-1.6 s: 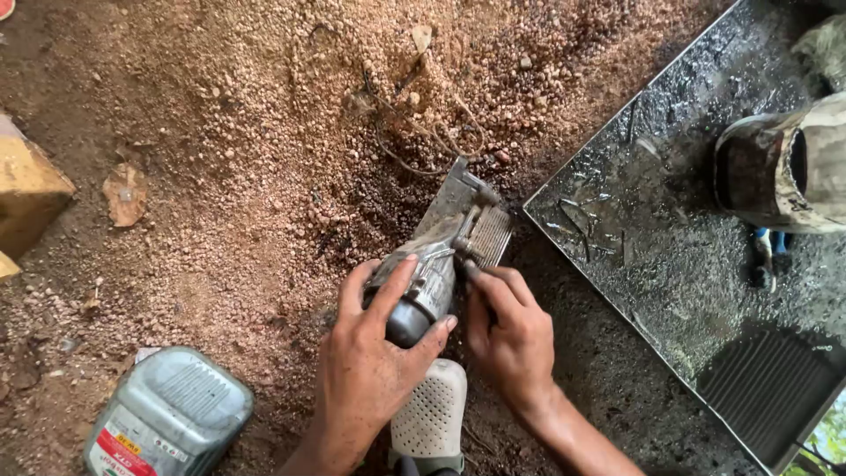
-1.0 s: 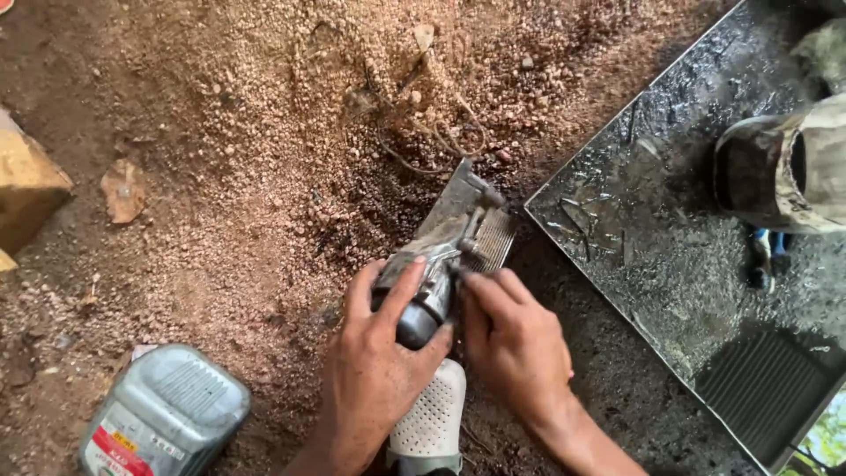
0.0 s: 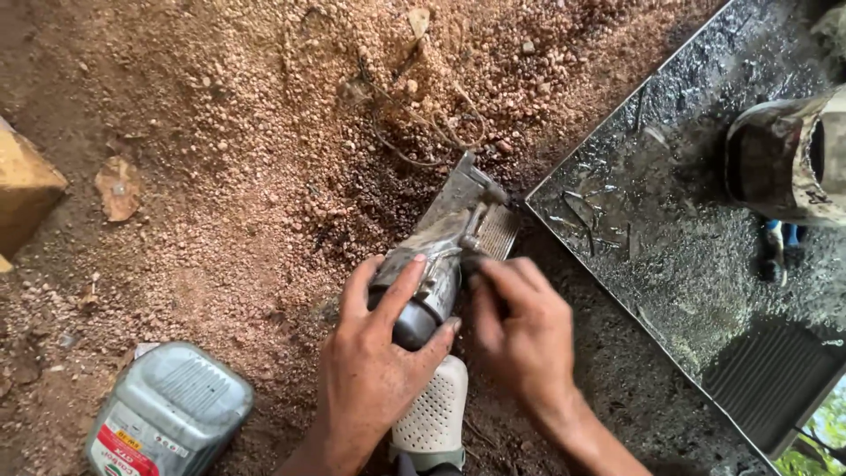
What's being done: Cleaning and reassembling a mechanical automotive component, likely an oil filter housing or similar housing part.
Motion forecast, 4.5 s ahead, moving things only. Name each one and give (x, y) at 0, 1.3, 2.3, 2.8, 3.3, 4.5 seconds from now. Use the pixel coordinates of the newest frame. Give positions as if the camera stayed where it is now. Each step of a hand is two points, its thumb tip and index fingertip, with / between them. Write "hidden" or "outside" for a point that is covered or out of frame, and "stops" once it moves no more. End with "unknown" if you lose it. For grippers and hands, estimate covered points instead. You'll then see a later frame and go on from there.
metal oil filter housing with black cap and hose: (443, 251) (445, 250) (446, 253) (447, 246) (414, 249) (417, 248)
small pink-handled brush: (469, 264) (455, 291) (474, 279) (460, 274) (508, 264) (489, 263)
left hand: (452, 334)/(415, 264) (452, 330)/(425, 259) (452, 338)/(418, 262) (441, 329)/(404, 254) (389, 311)/(369, 243) (401, 279)/(352, 234)
right hand: (480, 285)/(474, 264) (477, 308)/(469, 290) (475, 302)/(477, 282) (463, 294)/(467, 281) (527, 285)/(523, 269) (491, 282)/(493, 276)

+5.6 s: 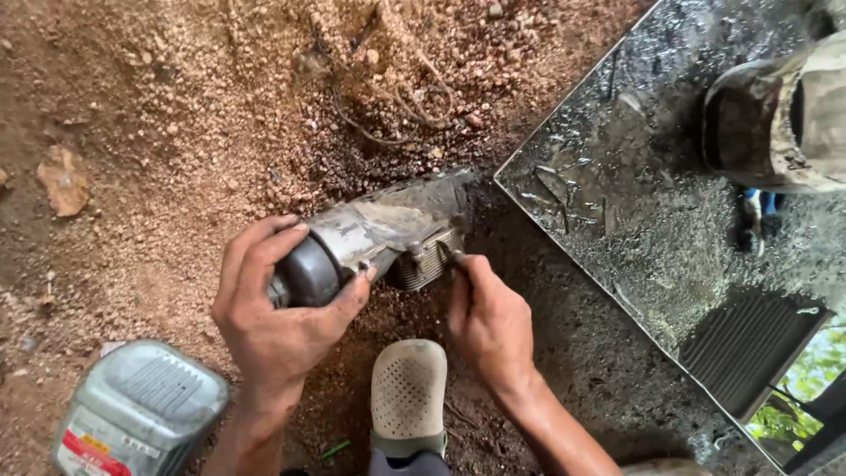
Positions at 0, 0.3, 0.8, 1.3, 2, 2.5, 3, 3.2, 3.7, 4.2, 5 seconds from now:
metal oil filter housing with black cap and hose: (377, 235) (379, 236) (379, 236) (377, 240) (385, 239) (388, 240) (392, 242) (403, 238) (395, 268) (392, 244) (375, 249)
small pink-handled brush: (452, 254) (462, 237) (461, 240) (581, 303) (579, 305) (574, 258) (581, 300) (610, 333) (596, 367) (614, 377) (478, 279)
left hand: (367, 274)/(305, 233) (369, 277)/(306, 233) (367, 278)/(304, 235) (367, 294)/(316, 248) (379, 299)/(322, 249) (382, 301)/(327, 252) (387, 303)/(333, 258) (364, 306)/(329, 242) (379, 279)/(391, 285) (386, 304)/(369, 241) (390, 322)/(338, 227)
right hand: (457, 274)/(459, 268) (470, 267)/(468, 265) (474, 267)/(465, 268) (507, 267)/(488, 243) (492, 274)/(477, 247) (486, 264)/(464, 254) (500, 272)/(485, 246) (523, 279)/(515, 263) (489, 306)/(492, 297) (520, 322)/(522, 323) (493, 301)/(495, 285)

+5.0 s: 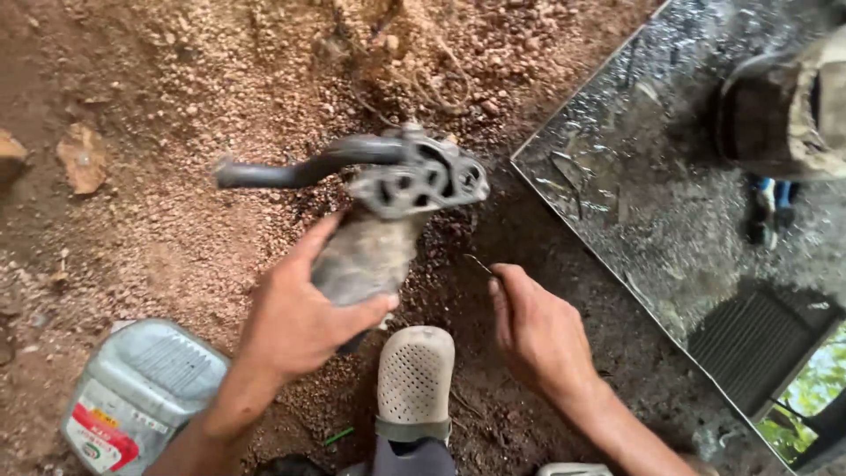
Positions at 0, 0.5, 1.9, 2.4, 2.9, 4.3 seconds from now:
metal oil filter housing with black cap and hose: (381, 231) (378, 233) (408, 244) (404, 244) (406, 239) (411, 252)
small pink-handled brush: (481, 266) (422, 253) (439, 263) (429, 267) (558, 311) hidden
left hand: (394, 302)/(344, 210) (371, 285)/(336, 229) (420, 318)/(385, 217) (418, 317)/(381, 220) (411, 331)/(366, 229) (412, 326)/(363, 214)
right hand: (496, 287)/(498, 272) (434, 266)/(434, 260) (460, 279)/(452, 264) (455, 283)/(446, 266) (438, 288)/(436, 287) (448, 297)/(446, 292)

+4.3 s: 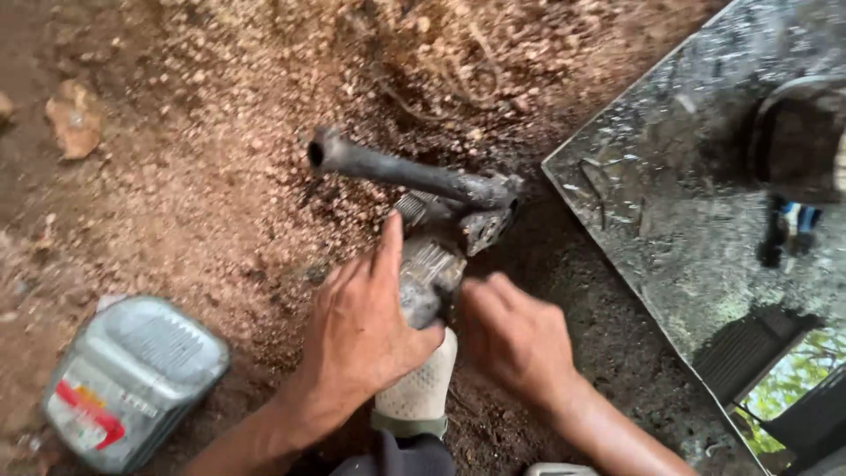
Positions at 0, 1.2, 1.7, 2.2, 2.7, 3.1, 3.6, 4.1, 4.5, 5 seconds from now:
metal oil filter housing with black cap and hose: (434, 251) (436, 249) (436, 247) (436, 247) (437, 244) (467, 185) (449, 213) (448, 209) (451, 205) (441, 206)
small pink-handled brush: hidden (473, 275) (475, 264) (465, 256) (482, 242) (531, 267) (590, 297) (592, 287) (597, 304) (580, 287)
left hand: (428, 327)/(387, 208) (439, 327)/(394, 202) (444, 325)/(394, 210) (442, 324)/(394, 204) (438, 327)/(393, 210) (452, 303)/(450, 235) (438, 206)/(425, 203) (436, 202)/(420, 195) (436, 201)/(420, 203) (425, 194)/(409, 190)
right hand: (469, 301)/(468, 296) (483, 289)/(487, 282) (485, 275)/(496, 286) (474, 276)/(476, 263) (503, 278)/(495, 244) (506, 275)/(501, 244) (492, 240)/(492, 224) (473, 233)/(487, 241) (486, 238)/(491, 227) (459, 248)/(466, 240)

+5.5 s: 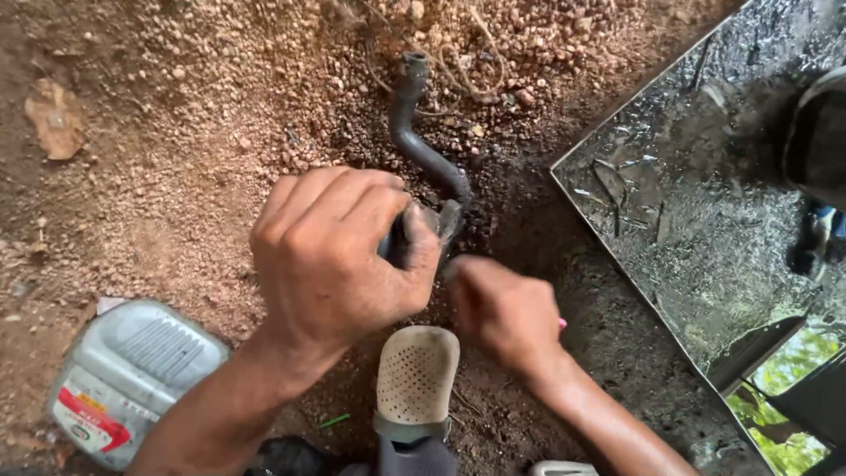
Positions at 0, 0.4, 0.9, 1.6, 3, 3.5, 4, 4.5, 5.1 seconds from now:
metal oil filter housing with black cap and hose: (436, 221) (448, 217) (442, 216) (441, 214) (468, 174) (465, 169) (469, 165) (471, 164) (445, 162)
small pink-handled brush: (562, 324) hidden hidden hidden (490, 208) (578, 305) (591, 304) (585, 304) (490, 220)
left hand: (413, 205)/(402, 199) (421, 197)/(409, 196) (421, 201)/(406, 201) (415, 198)/(403, 197) (484, 170)/(485, 165) (487, 162)/(489, 157) (492, 166)/(488, 165) (496, 170)/(492, 161) (423, 95)/(418, 92)
right hand: (454, 281)/(451, 273) (457, 241)/(457, 254) (458, 243)/(466, 267) (454, 247)/(459, 265) (502, 225)/(503, 201) (491, 231)/(494, 211) (484, 221)/(493, 209) (475, 232)/(484, 216) (494, 241)/(496, 225)

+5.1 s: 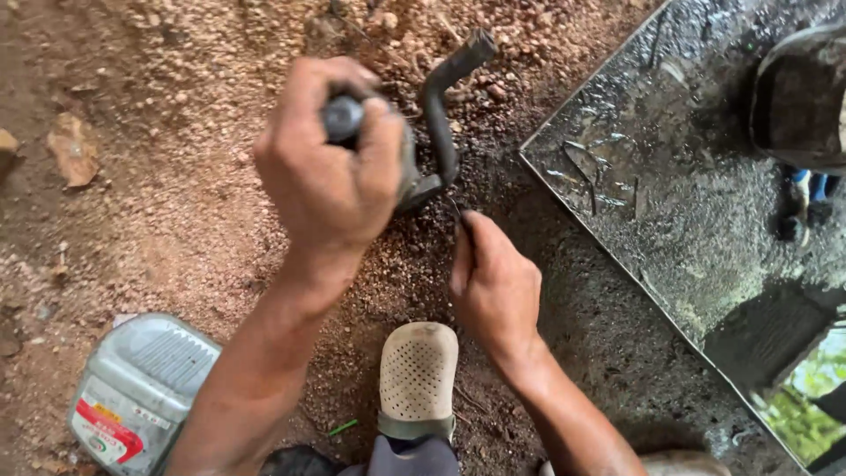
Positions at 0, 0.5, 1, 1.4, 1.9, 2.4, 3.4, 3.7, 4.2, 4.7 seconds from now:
metal oil filter housing with black cap and hose: (397, 156) (394, 193) (386, 191) (387, 191) (383, 182) (365, 186) (382, 213) (383, 206) (377, 225) (390, 228)
small pink-handled brush: (456, 212) (532, 304) (537, 296) (540, 296) (525, 293) (403, 237) (585, 223) (595, 271) (610, 292) (581, 361)
left hand: (368, 96)/(365, 94) (418, 169)/(397, 144) (406, 164)/(381, 143) (406, 167)/(383, 146) (395, 155)/(373, 139) (326, 138)/(320, 128) (395, 249)/(382, 191) (387, 221)/(392, 184) (390, 243)/(382, 193) (406, 257)/(394, 203)
right hand: (461, 231)/(462, 216) (438, 238)/(447, 218) (443, 244)/(444, 220) (453, 228)/(455, 213) (432, 266)/(419, 241) (418, 259)/(416, 242) (477, 223)/(452, 191) (475, 257)/(456, 223) (447, 252)/(450, 221) (439, 286)/(444, 268)

